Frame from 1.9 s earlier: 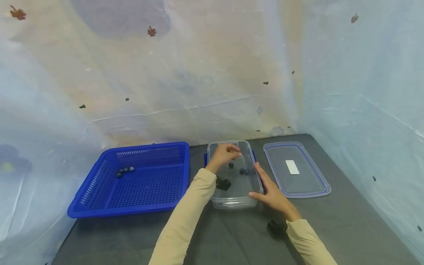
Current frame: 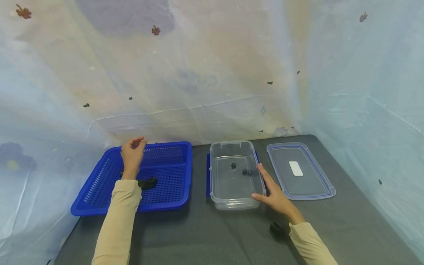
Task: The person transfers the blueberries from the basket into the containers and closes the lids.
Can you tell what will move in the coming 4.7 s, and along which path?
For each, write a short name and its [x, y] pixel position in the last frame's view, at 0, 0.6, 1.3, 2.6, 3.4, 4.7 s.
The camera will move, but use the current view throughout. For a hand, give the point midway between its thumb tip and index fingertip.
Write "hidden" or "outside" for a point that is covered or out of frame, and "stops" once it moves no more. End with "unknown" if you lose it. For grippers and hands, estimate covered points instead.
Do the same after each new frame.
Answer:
blueberry: [135, 168] [135, 168] hidden [144, 170] [139, 153] [164, 132]
left hand: [140, 139] [126, 157] [128, 169] [138, 171] [132, 153] [160, 131]

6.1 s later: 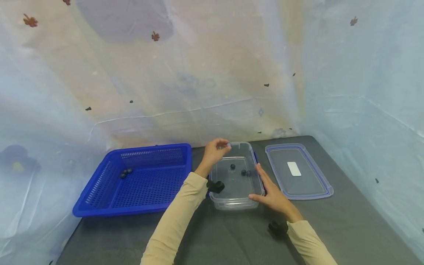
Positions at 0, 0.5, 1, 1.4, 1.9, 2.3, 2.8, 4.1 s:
blueberry: [229, 146] [234, 153] [237, 161] [238, 167] [239, 172] [240, 173] [240, 181] [240, 181]
left hand: [227, 146] [231, 153] [234, 161] [236, 168] [238, 172] [237, 172] [235, 162] [214, 134]

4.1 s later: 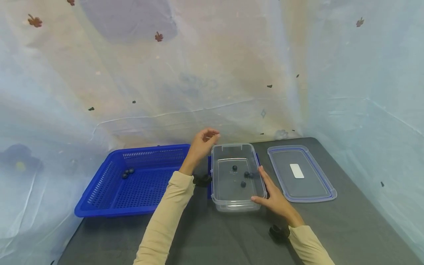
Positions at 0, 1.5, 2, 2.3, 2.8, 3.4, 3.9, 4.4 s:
blueberry: [125, 176] hidden hidden hidden hidden hidden [134, 180] [134, 171]
left hand: [217, 135] [119, 151] [116, 166] [117, 171] [123, 173] [127, 177] [131, 179] [129, 171]

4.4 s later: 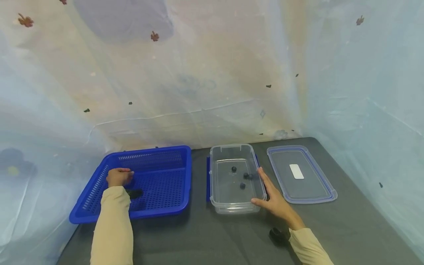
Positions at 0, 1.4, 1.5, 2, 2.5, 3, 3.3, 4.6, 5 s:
blueberry: [132, 173] [148, 140] [152, 137] [180, 132] [212, 138] [232, 146] [238, 151] [242, 174] [242, 174]
left hand: [127, 173] [144, 140] [149, 138] [176, 133] [209, 139] [229, 147] [237, 153] [239, 176] [238, 173]

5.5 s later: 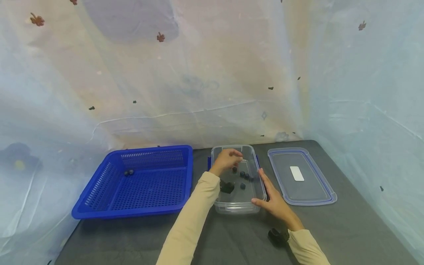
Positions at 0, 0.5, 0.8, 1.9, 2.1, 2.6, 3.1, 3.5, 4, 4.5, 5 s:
blueberry: [131, 172] [131, 172] [131, 172] [131, 172] [131, 172] [131, 172] [131, 172] [131, 172] [134, 170] [136, 169] [142, 174]
left hand: [240, 158] [230, 148] [221, 143] [148, 136] [138, 139] [127, 145] [120, 152] [123, 164] [124, 172] [130, 171] [137, 176]

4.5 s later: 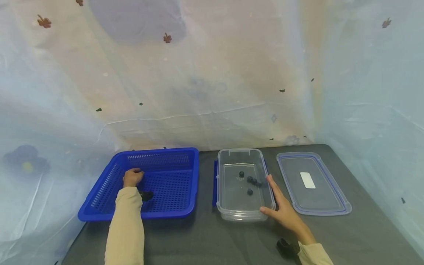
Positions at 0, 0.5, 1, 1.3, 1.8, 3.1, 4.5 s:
blueberry: [142, 172] [148, 176] [147, 166] [146, 159] [149, 149] [223, 148] [246, 162]
left hand: [136, 172] [142, 177] [141, 168] [140, 161] [144, 150] [219, 149] [244, 164]

